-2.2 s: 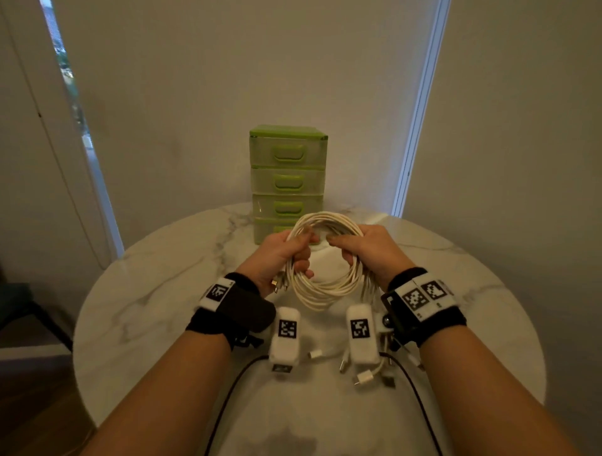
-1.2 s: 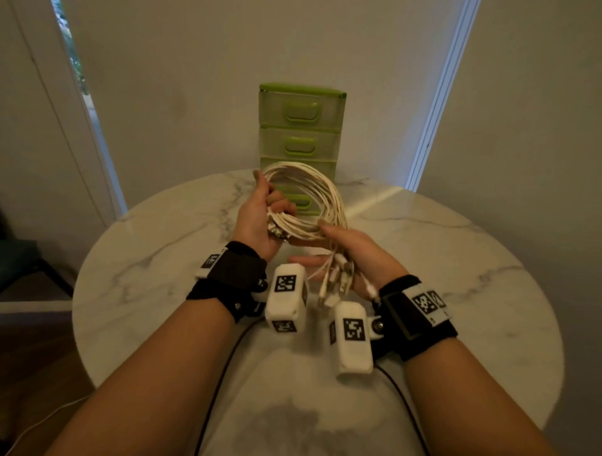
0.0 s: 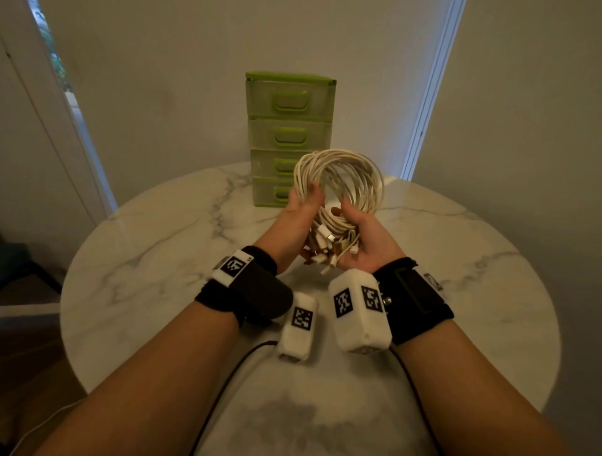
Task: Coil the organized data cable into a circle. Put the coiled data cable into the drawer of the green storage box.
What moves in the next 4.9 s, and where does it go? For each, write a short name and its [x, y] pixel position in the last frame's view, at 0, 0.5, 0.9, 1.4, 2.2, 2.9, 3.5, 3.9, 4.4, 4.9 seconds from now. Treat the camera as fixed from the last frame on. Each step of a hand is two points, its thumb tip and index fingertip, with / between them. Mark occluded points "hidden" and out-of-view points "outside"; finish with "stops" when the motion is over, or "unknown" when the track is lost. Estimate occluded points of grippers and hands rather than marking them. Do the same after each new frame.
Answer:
coiled bundle of white data cables: [339, 194] [310, 177] [328, 181] [353, 187] [384, 198] [359, 209] [358, 202] [340, 183] [290, 194] [293, 223]
translucent drawer with green handle: [282, 193] [282, 193] [282, 193] [282, 193] [282, 193] [293, 190] [289, 224] [313, 265] stops
left hand: [321, 179]/[322, 182] [299, 174]/[289, 173] [321, 190]/[312, 185] [344, 199]/[345, 193] [329, 175]/[345, 200] [292, 174]/[296, 185] [288, 219]/[293, 228] [272, 195]/[260, 199] [266, 231]/[260, 216] [270, 236]/[260, 207]
right hand: [339, 197]/[309, 200] [346, 180]/[306, 184] [341, 184]/[317, 194] [341, 193]/[324, 198] [367, 216]/[363, 216] [354, 230]/[356, 230] [357, 222]/[358, 219] [342, 204]/[345, 202] [301, 203]/[307, 202] [300, 235]/[319, 239]

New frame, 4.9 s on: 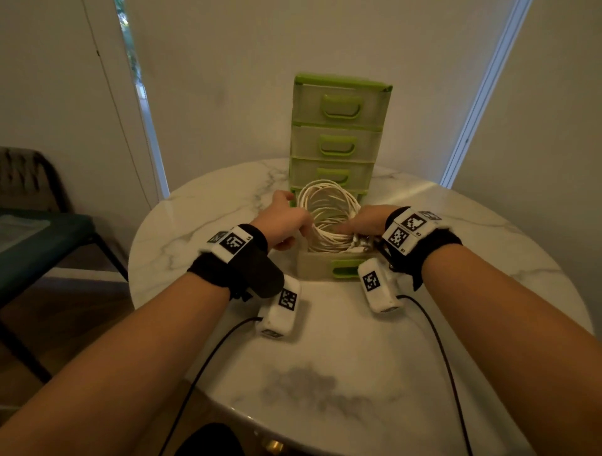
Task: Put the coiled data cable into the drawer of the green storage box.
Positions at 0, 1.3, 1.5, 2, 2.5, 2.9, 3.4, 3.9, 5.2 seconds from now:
coiled bundle of white data cables: [328, 216] [333, 228] [338, 233] [336, 238] [341, 244] [341, 225] [343, 231] [336, 234] [335, 226]
left hand: [306, 226]/[299, 199] [311, 218]/[312, 211] [315, 222]/[317, 223] [343, 234]/[342, 222] [358, 256]/[352, 244] [341, 255]/[343, 255] [340, 257]/[339, 208] [358, 231]/[352, 200] [312, 209]/[308, 198]
right hand: [334, 228]/[351, 234] [365, 235]/[359, 230] [374, 245]/[364, 245] [367, 243]/[356, 239] [371, 249]/[357, 241] [353, 258]/[356, 254] [353, 265]/[348, 263] [358, 267]/[351, 259] [394, 230]/[375, 224]

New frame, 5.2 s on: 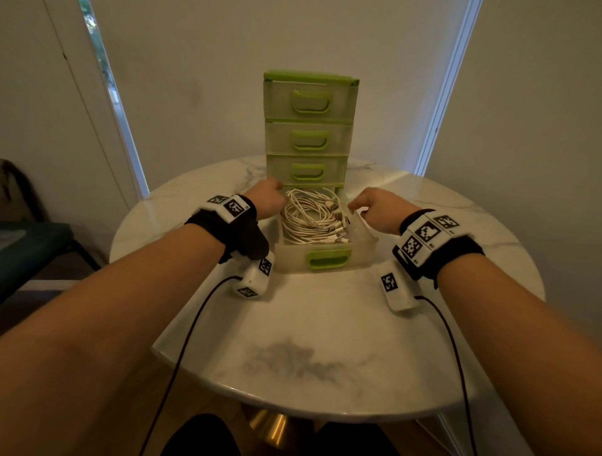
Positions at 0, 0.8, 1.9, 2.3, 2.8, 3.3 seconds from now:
translucent drawer with green handle: [323, 242] [317, 234] [306, 201] [303, 198] stops
left hand: [288, 199]/[284, 189] [280, 172]/[268, 146] [283, 197]/[269, 174] [282, 187]/[267, 181] [265, 208]/[264, 208] [149, 232]/[151, 239]
right hand: [365, 214]/[348, 210] [344, 236]/[329, 227] [321, 197]/[341, 177] [313, 191]/[335, 182] [338, 209]/[347, 208] [414, 215]/[409, 217]

